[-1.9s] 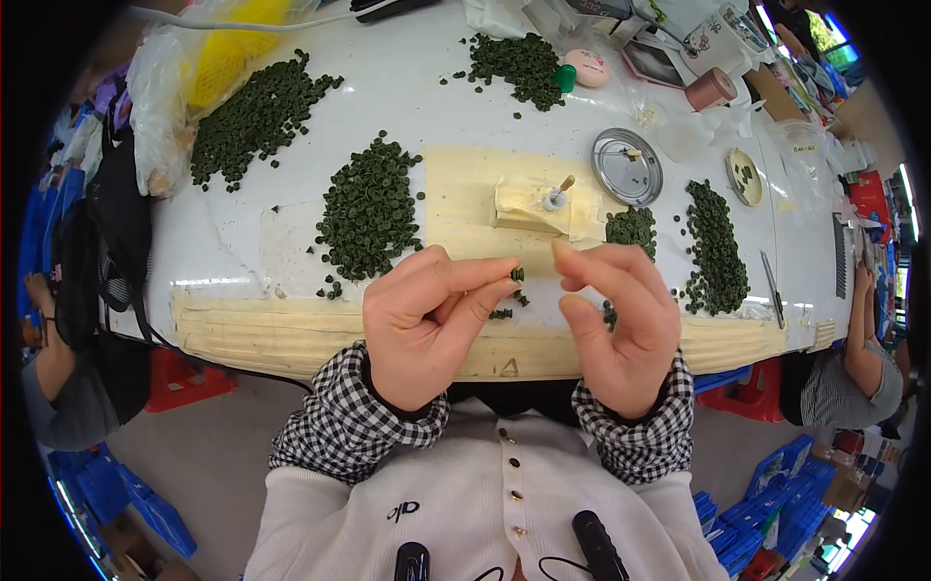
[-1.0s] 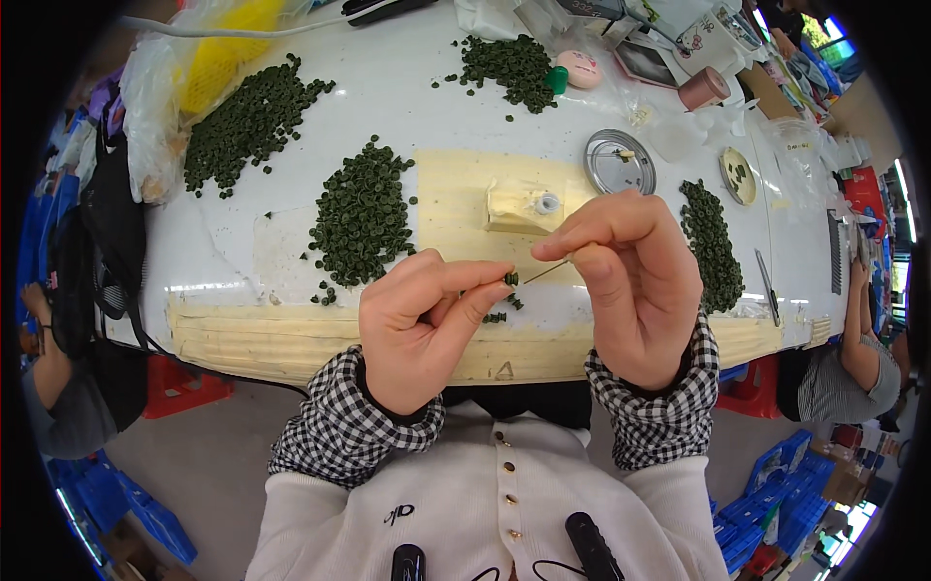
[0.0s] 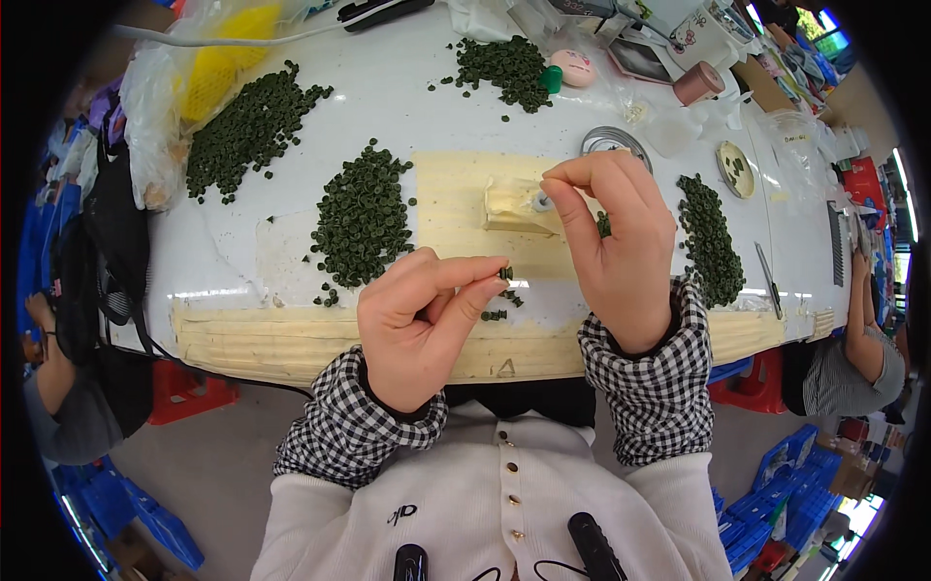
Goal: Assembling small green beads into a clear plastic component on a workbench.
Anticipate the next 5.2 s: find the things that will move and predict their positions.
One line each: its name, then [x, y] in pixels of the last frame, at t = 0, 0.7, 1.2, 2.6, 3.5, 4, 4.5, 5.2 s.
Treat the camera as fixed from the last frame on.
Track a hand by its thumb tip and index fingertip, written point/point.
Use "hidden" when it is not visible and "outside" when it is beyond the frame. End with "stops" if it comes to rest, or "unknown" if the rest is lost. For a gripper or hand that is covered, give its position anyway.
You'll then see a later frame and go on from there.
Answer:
small green bead: [505, 273] [503, 275] [469, 292] hidden hidden hidden hidden hidden
small green bead: hidden hidden hidden hidden [493, 305] [511, 313] [525, 324] [528, 321]
small green bead cap: hidden hidden hidden hidden [587, 315] [560, 321] [543, 325] [531, 323]
left hand: [492, 287]/[495, 259] [488, 287]/[497, 257] [457, 303]/[453, 290] [390, 271]/[436, 275] [475, 311]/[494, 286] [494, 321]/[510, 299] [504, 321]/[524, 317] [513, 322]/[523, 319]
right hand: [559, 190]/[566, 177] [531, 318]/[515, 270] [626, 310]/[639, 281] [594, 313]/[603, 307] [594, 315]/[573, 298] [567, 330]/[554, 308] [542, 340]/[536, 311] [535, 334]/[532, 305]

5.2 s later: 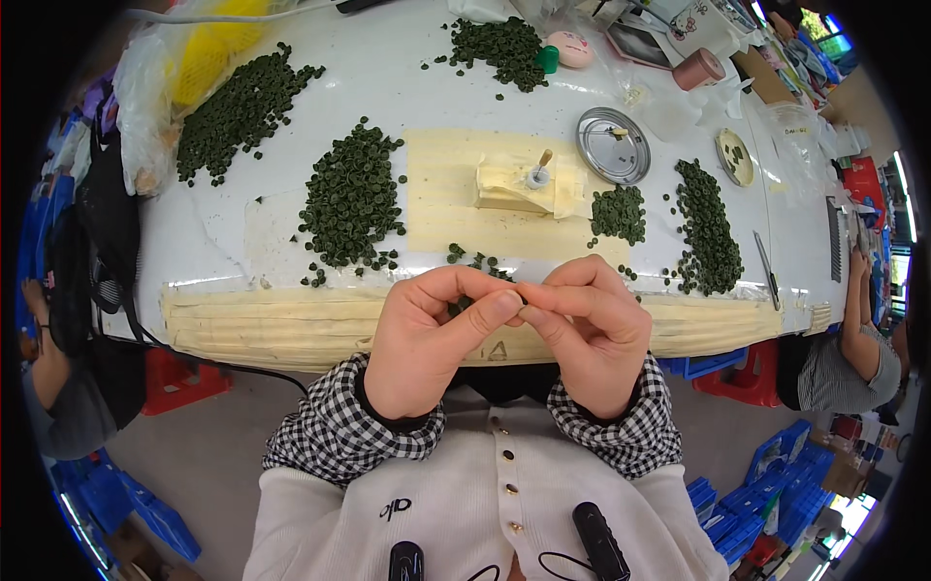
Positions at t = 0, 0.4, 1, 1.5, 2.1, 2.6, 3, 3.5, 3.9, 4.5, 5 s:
needle applicator with wooden handle: [544, 160] [544, 160] [544, 160] [544, 160] [544, 160] [573, 202] [526, 240] [535, 233] [537, 168] [541, 160] [541, 160]
small green bead: [519, 301] [512, 278] [513, 274] [511, 277] [501, 253] stops
small green bead cap: [522, 304] [515, 278] [516, 274] [513, 277] [505, 253] [507, 253] [507, 255] [508, 254] [505, 252] stops
left hand: [503, 302]/[514, 299] [501, 293]/[506, 271] [494, 293]/[501, 258] [490, 292]/[499, 259] [480, 275]/[485, 244] [481, 273]/[487, 242] [481, 273]/[487, 246] [484, 273]/[487, 244] [481, 270]/[486, 243] [472, 267]/[481, 231] [475, 270]/[487, 237]
right hand: [527, 315]/[523, 284] [523, 308]/[518, 262] [524, 309]/[522, 266] [524, 308]/[515, 270] [581, 179]/[596, 148] [610, 188]/[608, 173] [543, 227]/[547, 216] [561, 208]/[563, 201] [553, 170]/[569, 159] [524, 286]/[507, 244] [522, 289]/[509, 251]

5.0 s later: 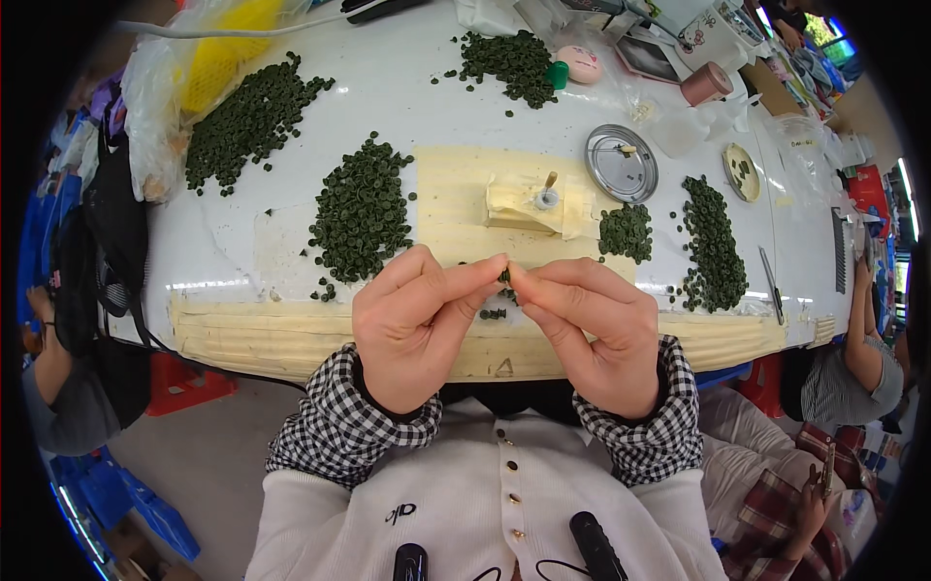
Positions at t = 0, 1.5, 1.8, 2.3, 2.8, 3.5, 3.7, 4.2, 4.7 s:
small green bead: [505, 276] [479, 296] [467, 301] [467, 301] hidden hidden hidden hidden hidden
small green bead cap: [508, 276] [483, 297] [469, 302] [469, 302] hidden hidden hidden hidden hidden
small green bead: hidden hidden hidden hidden hidden [473, 287] [485, 295] [507, 302] [510, 306]
small green bead cap: hidden [570, 296] hidden hidden hidden hidden [557, 307] [532, 307] [521, 304]
left hand: [484, 289]/[496, 258] [461, 306]/[458, 293] [442, 285]/[450, 268] [399, 263]/[430, 237] [439, 268]/[481, 244] [454, 289]/[485, 261] [466, 295]/[490, 276] [483, 307]/[505, 284] [500, 320]/[503, 294]
right hand: [530, 309]/[517, 272] [584, 306]/[590, 288] [574, 312]/[580, 299] [582, 306]/[595, 302] [589, 302]/[596, 295] [580, 309]/[581, 288] [567, 316]/[568, 297] [540, 320]/[542, 307] [531, 317]/[533, 300]

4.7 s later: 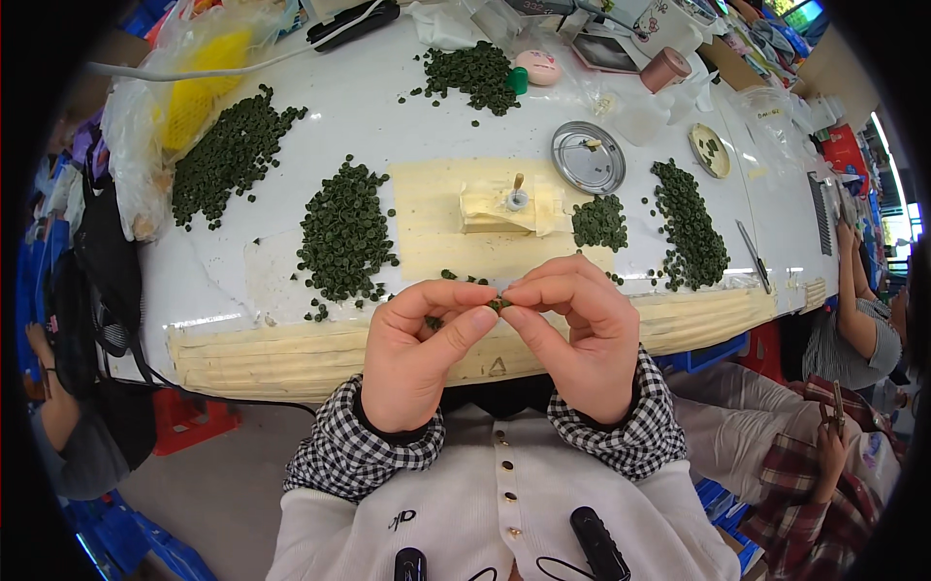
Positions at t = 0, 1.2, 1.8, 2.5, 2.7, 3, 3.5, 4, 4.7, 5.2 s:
needle applicator with wooden handle: [518, 183] [518, 183] [518, 183] [518, 183] [518, 183] [518, 183] [518, 183] [519, 242] [507, 247] [519, 188]
small green bead: [493, 305] [490, 300] [493, 298] [492, 296] [492, 297] [492, 297] [481, 263] stops
small green bead cap: [503, 302] [495, 300] [498, 298] [496, 296] [496, 297] [496, 297] [485, 263] stops
left hand: [484, 320]/[485, 294] [480, 314]/[482, 288] [482, 311]/[484, 287] [481, 309]/[485, 285] [481, 308]/[485, 286] [481, 308]/[485, 286] [474, 278]/[472, 252] stops
right hand: [515, 314]/[514, 297] [514, 323]/[506, 298] [512, 321]/[506, 292] [514, 322]/[501, 292] [514, 321]/[502, 290] [516, 319]/[500, 289] [541, 193]/[546, 166] [531, 223]/[539, 210] [532, 223]/[525, 215] [534, 189]/[542, 172]

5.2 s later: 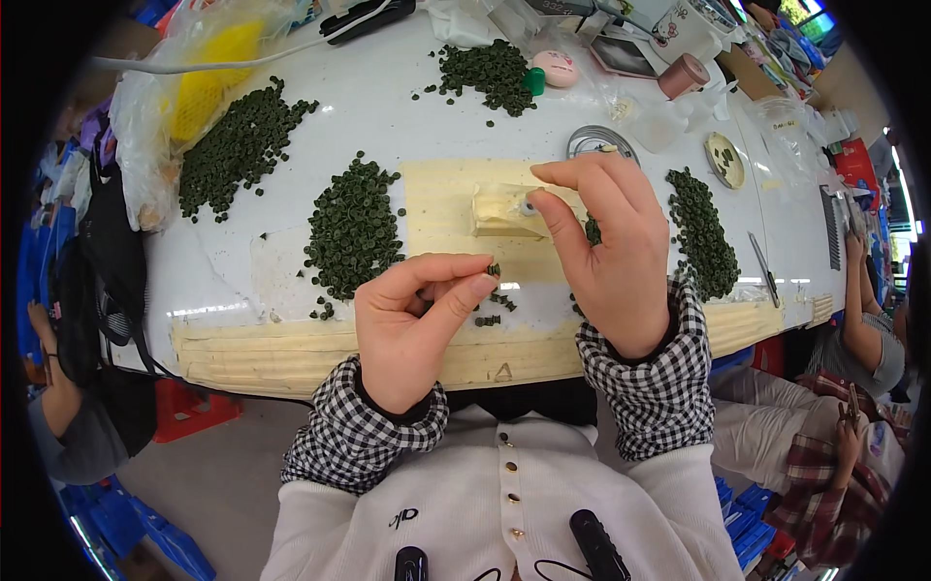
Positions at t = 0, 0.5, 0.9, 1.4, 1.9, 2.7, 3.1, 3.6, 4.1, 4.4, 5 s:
small green bead: [492, 269] [493, 274] [493, 277] [496, 289] hidden hidden hidden hidden hidden hidden hidden
small green bead cap: [498, 269] [497, 274] [498, 277] [500, 289] hidden hidden hidden hidden hidden hidden hidden
small green bead cap: hidden hidden hidden hidden hidden hidden [573, 298] [564, 302] [543, 311] [518, 315] [513, 306]
left hand: [483, 287]/[483, 261] [482, 289]/[485, 264] [484, 291]/[490, 268] [485, 302]/[486, 280] [453, 304]/[458, 277] [420, 276]/[464, 273] [458, 284]/[501, 271] [473, 308]/[497, 290] [483, 313]/[499, 294] [488, 313]/[503, 305] [487, 306]/[500, 308]
right hand: [549, 195]/[558, 178] [524, 313]/[508, 269] [521, 316]/[507, 273] [571, 293]/[567, 254] [585, 290]/[595, 287] [584, 284]/[584, 268] [583, 295]/[561, 283] [572, 311]/[549, 285] [543, 326]/[537, 297] [530, 324]/[522, 295] [524, 322]/[519, 290]

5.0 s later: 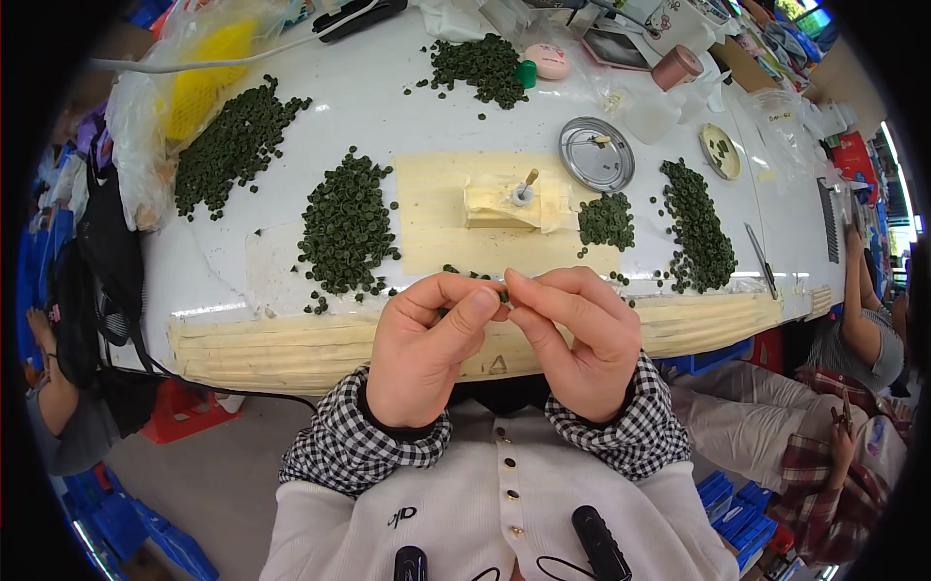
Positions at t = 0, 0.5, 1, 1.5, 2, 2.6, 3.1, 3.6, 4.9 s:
needle applicator with wooden handle: [531, 179] [531, 179] [531, 179] [531, 179] [531, 179] [531, 179] [580, 197] [512, 269] [543, 184]
small green bead: [502, 296] [496, 289] [494, 285] [495, 283] [501, 292] [493, 285] [492, 280] [495, 279] [472, 271]
small green bead cap: [505, 296] [500, 289] [499, 285] [500, 283] [505, 292] [497, 285] [497, 280] [499, 279] [478, 272]
left hand: [479, 296]/[492, 298] [486, 305]/[492, 278] [483, 298]/[489, 275] [484, 297]/[487, 272] [490, 302]/[493, 282] [477, 298]/[481, 282] [480, 292]/[483, 271] [485, 293]/[485, 271] [470, 285]/[468, 260]
right hand: [517, 312]/[510, 279] [515, 316]/[508, 279] [516, 319]/[507, 286] [522, 312]/[514, 277] [516, 297]/[516, 282] [568, 203]/[570, 174] [588, 194]/[605, 181] [528, 261]/[539, 244] [536, 258]/[539, 236]

